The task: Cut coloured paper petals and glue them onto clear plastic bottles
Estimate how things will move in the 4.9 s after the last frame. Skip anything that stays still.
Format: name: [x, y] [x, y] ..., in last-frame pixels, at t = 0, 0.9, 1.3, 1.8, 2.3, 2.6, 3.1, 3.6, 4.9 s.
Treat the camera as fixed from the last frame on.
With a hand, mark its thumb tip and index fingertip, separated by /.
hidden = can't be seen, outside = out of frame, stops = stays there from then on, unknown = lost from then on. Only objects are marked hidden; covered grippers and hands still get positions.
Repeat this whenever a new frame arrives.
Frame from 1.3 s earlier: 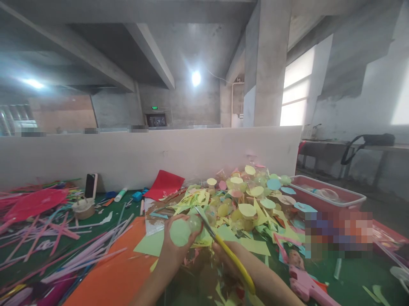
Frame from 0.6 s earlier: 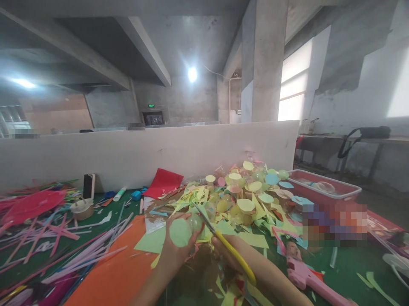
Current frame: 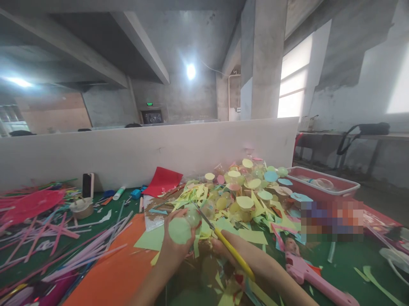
clear plastic bottle with green paper disc: [183, 227] [181, 225] [183, 226] [183, 220] [184, 221] [184, 219] [187, 221] hidden [189, 219]
right hand: [209, 242]/[217, 252] [208, 238]/[222, 259] [211, 236]/[220, 255] [212, 234]/[229, 254] [211, 235]/[224, 254] [212, 232]/[229, 255] [210, 240]/[220, 257] [212, 232]/[228, 257] [217, 231]/[232, 256]

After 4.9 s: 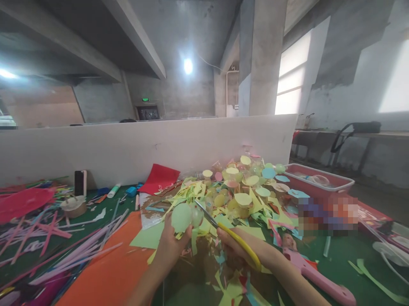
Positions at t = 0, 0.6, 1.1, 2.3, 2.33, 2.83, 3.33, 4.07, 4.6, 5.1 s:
left hand: [190, 224]/[185, 212] [187, 221]/[185, 209] [190, 224]/[189, 222] [189, 222]/[187, 217] [189, 223]/[187, 217] [191, 224]/[188, 215] [187, 222]/[186, 212] [190, 222]/[182, 211] [189, 218]/[176, 203] [188, 220]/[178, 205]

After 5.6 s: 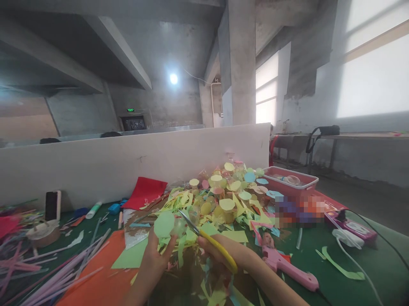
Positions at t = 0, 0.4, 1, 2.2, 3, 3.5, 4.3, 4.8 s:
clear plastic bottle with green paper disc: [169, 225] [167, 223] [169, 229] [169, 229] [168, 230] [169, 231] [175, 230] [178, 233]
left hand: [175, 235]/[167, 221] [173, 233]/[168, 229] [177, 235]/[171, 222] [175, 237]/[170, 223] [173, 238]/[169, 225] [173, 240]/[169, 223] [174, 240]/[174, 223] [174, 243]/[177, 226]

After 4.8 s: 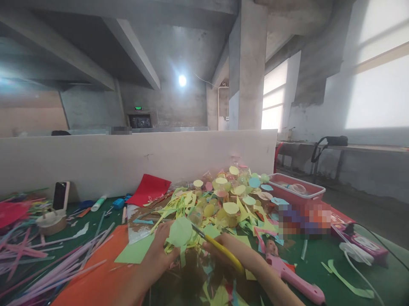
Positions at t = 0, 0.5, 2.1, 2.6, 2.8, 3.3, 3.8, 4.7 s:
yellow-handled scissors: [213, 242] [208, 253] stops
clear plastic bottle with green paper disc: [183, 232] [178, 221] [236, 171] hidden hidden hidden hidden hidden
left hand: [179, 242]/[182, 225] [177, 232]/[173, 221] [238, 173]/[236, 168] [224, 166]/[225, 163] [201, 168]/[202, 166] [175, 214]/[177, 215] [195, 235]/[195, 230] [174, 217]/[174, 219]
right hand: [203, 246]/[222, 259] [212, 252]/[216, 250] [205, 261]/[207, 242] [216, 260]/[215, 246] [217, 251]/[219, 243] [216, 248]/[220, 239] [215, 248]/[217, 242] [216, 247]/[218, 243]

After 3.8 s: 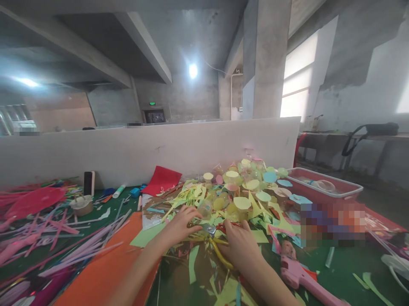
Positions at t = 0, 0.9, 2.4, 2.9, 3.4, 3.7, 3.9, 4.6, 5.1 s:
clear plastic bottle piece: [205, 209] [205, 209] [205, 209] [205, 209] [200, 205] [197, 202] [197, 200] [198, 197] [207, 201]
left hand: [202, 227]/[203, 222] [182, 208]/[183, 209] [193, 206]/[201, 202] [195, 208]/[200, 205] [194, 204]/[200, 200] [194, 196]/[198, 195] [193, 194]/[197, 192] [195, 194]/[197, 193] [207, 193]/[208, 194]
right hand: [223, 241]/[225, 236] [224, 241]/[226, 237] [218, 250]/[224, 245] [219, 250]/[223, 245] [219, 251]/[223, 245] [219, 250]/[223, 243] [219, 245]/[223, 240] [220, 244]/[223, 238] [220, 230]/[215, 218]

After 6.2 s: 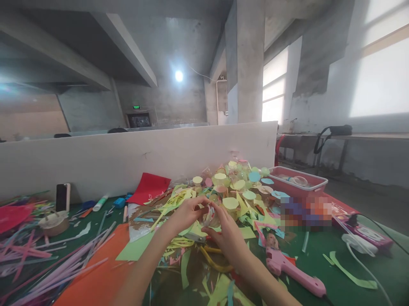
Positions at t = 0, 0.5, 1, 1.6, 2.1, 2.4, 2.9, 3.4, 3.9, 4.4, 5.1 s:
clear plastic bottle piece: [208, 214] [206, 213] [208, 214] [209, 213] [208, 212] [192, 199] [188, 195] [182, 219] [189, 229] [185, 225] [190, 229]
small clear plastic piece: hidden [210, 215] [213, 217] [214, 216] [214, 215] [228, 203] [194, 221] [195, 221] [195, 221] [195, 222] [200, 224]
left hand: [208, 209]/[213, 209] [207, 210]/[209, 209] [207, 210]/[210, 209] [208, 209]/[210, 208] [207, 209]/[210, 207] [189, 198]/[187, 195] [184, 193]/[181, 192] [176, 218]/[175, 216] [187, 223]/[187, 216] [182, 222]/[182, 217] [193, 231]/[190, 226]
right hand: [206, 228]/[209, 205] [209, 227]/[209, 204] [208, 227]/[210, 206] [209, 227]/[210, 205] [210, 224]/[211, 203] [221, 209]/[225, 195] [199, 215]/[193, 212] [198, 207]/[193, 202] [190, 236]/[185, 215] [202, 225]/[191, 212] [201, 220]/[198, 221]

